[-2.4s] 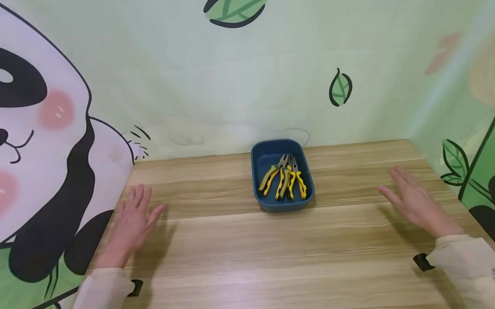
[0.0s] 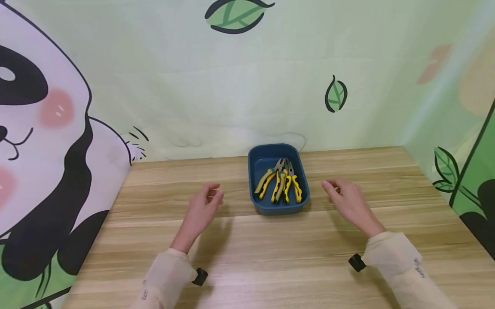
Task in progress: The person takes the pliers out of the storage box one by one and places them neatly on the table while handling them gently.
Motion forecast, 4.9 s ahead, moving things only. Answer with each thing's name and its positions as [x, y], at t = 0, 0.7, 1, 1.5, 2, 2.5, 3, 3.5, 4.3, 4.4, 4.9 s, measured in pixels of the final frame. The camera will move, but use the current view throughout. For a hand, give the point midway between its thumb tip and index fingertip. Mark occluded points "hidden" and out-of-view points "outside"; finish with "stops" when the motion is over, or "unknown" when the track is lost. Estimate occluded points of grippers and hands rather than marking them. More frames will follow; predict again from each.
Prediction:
blue plastic storage box: [278, 179] [278, 179] [278, 179] [278, 179] [278, 179] [278, 179] [278, 179] [278, 182] [278, 189] [278, 190] [278, 194]
pliers with yellow and green handles: [275, 176] [275, 176] [275, 176] [275, 176] [275, 176] [275, 175] [275, 176] [275, 179] [275, 185] [275, 186] [275, 190]
left hand: [222, 185] [237, 186] [241, 188] [249, 189] [250, 190] [251, 190] [251, 190] [250, 193] [250, 201] [250, 202] [248, 207]
right hand: [315, 179] [307, 182] [304, 185] [300, 187] [298, 189] [298, 190] [298, 190] [299, 195] [299, 202] [299, 203] [299, 209]

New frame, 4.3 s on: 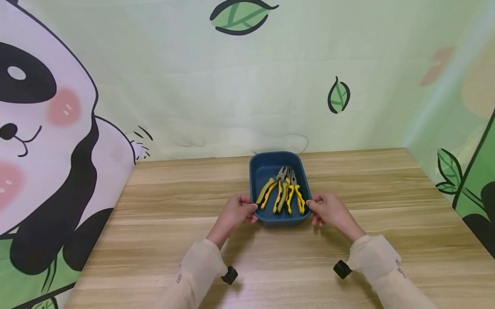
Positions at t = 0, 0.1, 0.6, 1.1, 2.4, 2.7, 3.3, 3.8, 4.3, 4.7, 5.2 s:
blue plastic storage box: [280, 189] [280, 190] [280, 194] [280, 198] [281, 210] [281, 214] [282, 220] [282, 223] stops
pliers with yellow and green handles: [277, 185] [277, 185] [277, 190] [277, 194] [277, 205] [277, 208] [278, 213] stops
left hand: [252, 201] [252, 202] [250, 206] [250, 211] [249, 225] [249, 228] [249, 233] [249, 239] [250, 240] [250, 238] [248, 229]
right hand: [301, 203] [301, 203] [301, 209] [302, 213] [303, 228] [304, 231] [305, 237] [306, 241] stops

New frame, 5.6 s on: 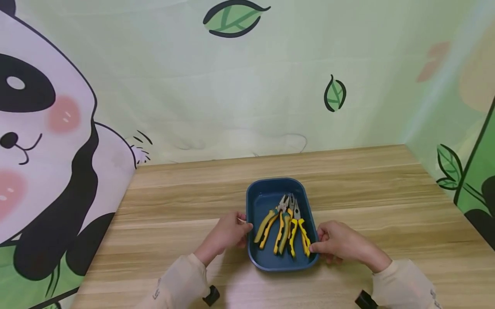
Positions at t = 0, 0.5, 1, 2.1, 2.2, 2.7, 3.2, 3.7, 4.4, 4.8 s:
left hand: [248, 219] [247, 207] stops
right hand: [306, 241] [304, 240] [304, 237] [284, 209] [281, 211] [276, 219] [274, 219] [268, 220] [264, 216] [263, 208]

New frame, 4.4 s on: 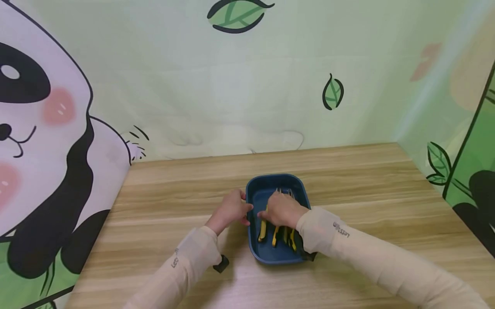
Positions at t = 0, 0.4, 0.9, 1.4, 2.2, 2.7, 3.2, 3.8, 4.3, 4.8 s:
pliers with yellow and green handles: [274, 212] [274, 213] [275, 212] [276, 212] [277, 207] [283, 204] stops
right hand: [263, 212] [262, 204] [264, 207] [266, 204] [267, 209] [272, 198] stops

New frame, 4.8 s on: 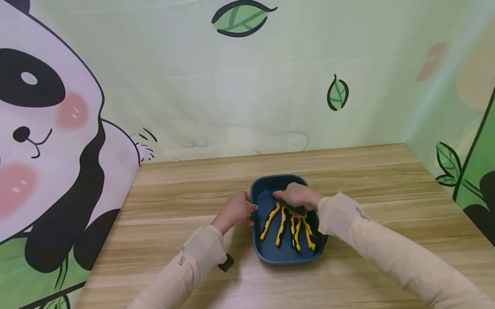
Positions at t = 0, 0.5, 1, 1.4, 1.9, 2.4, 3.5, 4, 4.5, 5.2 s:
pliers with yellow and green handles: [289, 204] [290, 204] [288, 202] [287, 200] [287, 196] [287, 193] [286, 186] stops
right hand: [274, 198] [277, 200] [276, 197] [275, 196] [278, 194] [279, 194] [278, 191] [278, 190] [278, 185] [279, 184]

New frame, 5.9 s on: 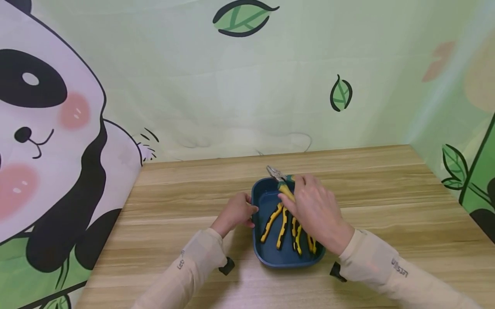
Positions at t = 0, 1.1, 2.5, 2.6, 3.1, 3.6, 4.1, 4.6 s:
pliers with yellow and green handles: [291, 187] [299, 184] [324, 176] [327, 175] [337, 172] [346, 171] [358, 172] [372, 171]
right hand: [282, 185] [291, 183] [314, 179] [316, 180] [325, 179] [334, 178] [345, 178] [358, 177]

